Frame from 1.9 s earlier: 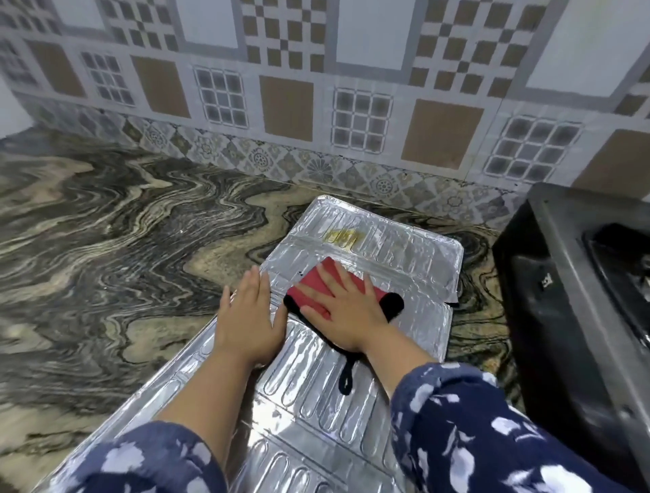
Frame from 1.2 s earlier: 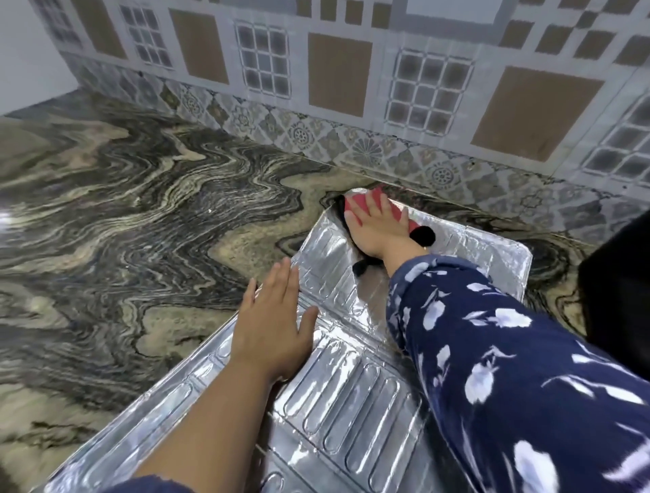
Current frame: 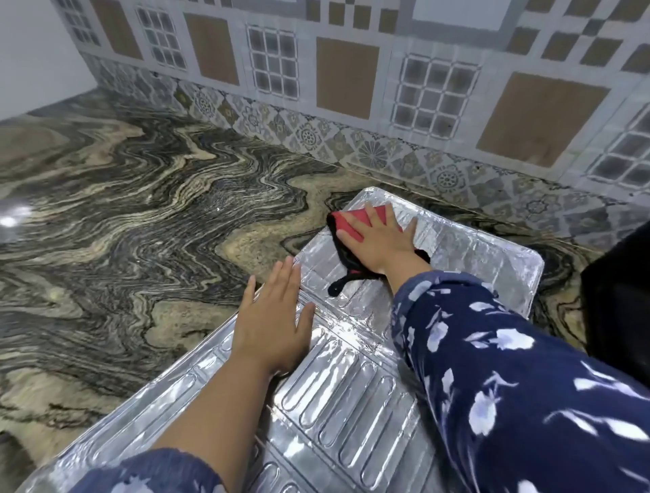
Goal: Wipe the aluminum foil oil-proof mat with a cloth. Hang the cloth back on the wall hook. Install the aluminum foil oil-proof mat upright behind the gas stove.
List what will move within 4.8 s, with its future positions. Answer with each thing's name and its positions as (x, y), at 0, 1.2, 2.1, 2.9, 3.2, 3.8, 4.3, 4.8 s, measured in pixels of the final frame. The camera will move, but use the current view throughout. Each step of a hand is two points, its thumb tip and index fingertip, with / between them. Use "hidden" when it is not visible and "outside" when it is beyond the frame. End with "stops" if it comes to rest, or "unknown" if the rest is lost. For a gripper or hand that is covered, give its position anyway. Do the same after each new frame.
red cloth with black trim: (364, 232) (420, 302) outside outside outside stops
aluminum foil oil-proof mat: (340, 396) (332, 358) (332, 358) (332, 358) (332, 358) (332, 358) (279, 428) (256, 426)
left hand: (310, 298)/(296, 255) (407, 273)/(415, 257) outside outside outside (217, 319)/(252, 298) (101, 420)/(110, 377) (58, 415)/(70, 367)
right hand: (339, 231)/(344, 209) (455, 286)/(436, 271) outside outside outside (303, 321)/(312, 302) (191, 360)/(176, 343) (140, 327)/(134, 327)

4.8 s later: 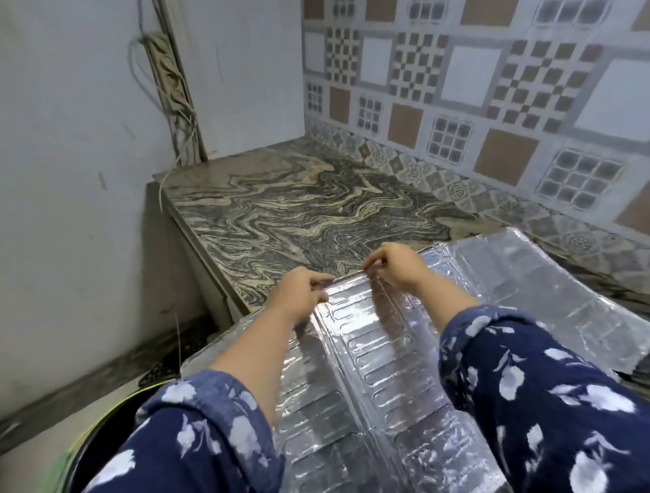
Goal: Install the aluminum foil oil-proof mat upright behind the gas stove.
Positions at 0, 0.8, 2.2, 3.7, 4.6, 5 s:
aluminum foil oil-proof mat: (391, 371) (325, 282) (476, 128) outside outside outside
left hand: (330, 296)/(336, 276) (266, 163)/(297, 157) outside outside outside outside
right hand: (366, 270)/(361, 270) (416, 174)/(401, 163) outside outside outside outside

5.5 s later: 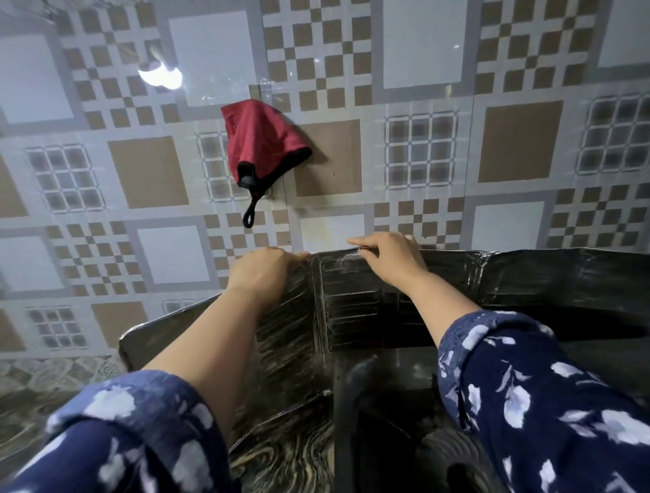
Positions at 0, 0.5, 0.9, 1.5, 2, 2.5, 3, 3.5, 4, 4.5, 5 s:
left hand: (284, 265)/(308, 245) (290, 268)/(303, 253) (307, 257)/(318, 242) (319, 266)/(321, 256) (317, 280)/(312, 261) (313, 265)/(308, 255) (301, 267)/(296, 261) (310, 282)/(312, 254) (325, 273)/(321, 254) (322, 273)/(310, 258) (303, 287)/(309, 257)
right hand: (360, 245)/(347, 237) (353, 245)/(343, 247) (366, 231)/(354, 236) (355, 250)/(344, 247) (345, 248)/(332, 251) (342, 249)/(332, 245) (336, 249)/(325, 241) (370, 244)/(342, 241) (374, 245)/(344, 239) (361, 245)/(343, 236) (361, 246)/(342, 243)

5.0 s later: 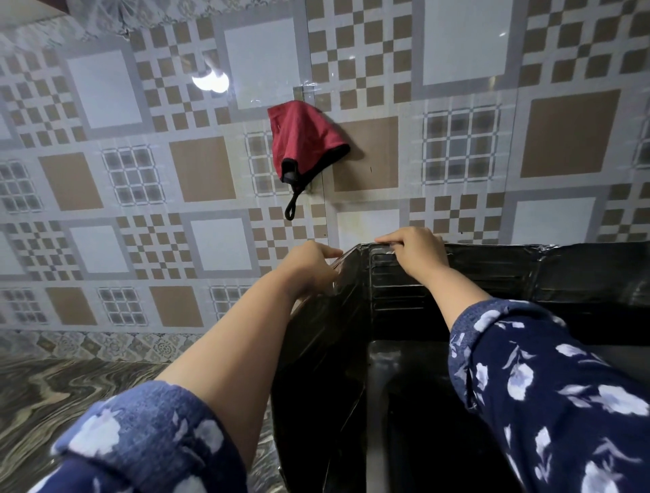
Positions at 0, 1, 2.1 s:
aluminum foil oil-proof mat: (406, 297) (391, 303) (398, 296)
left hand: (340, 276)/(346, 249) (339, 274)/(323, 259) (351, 271)/(349, 249)
right hand: (395, 239)/(377, 237) (367, 246)/(350, 241) (405, 238)/(378, 230)

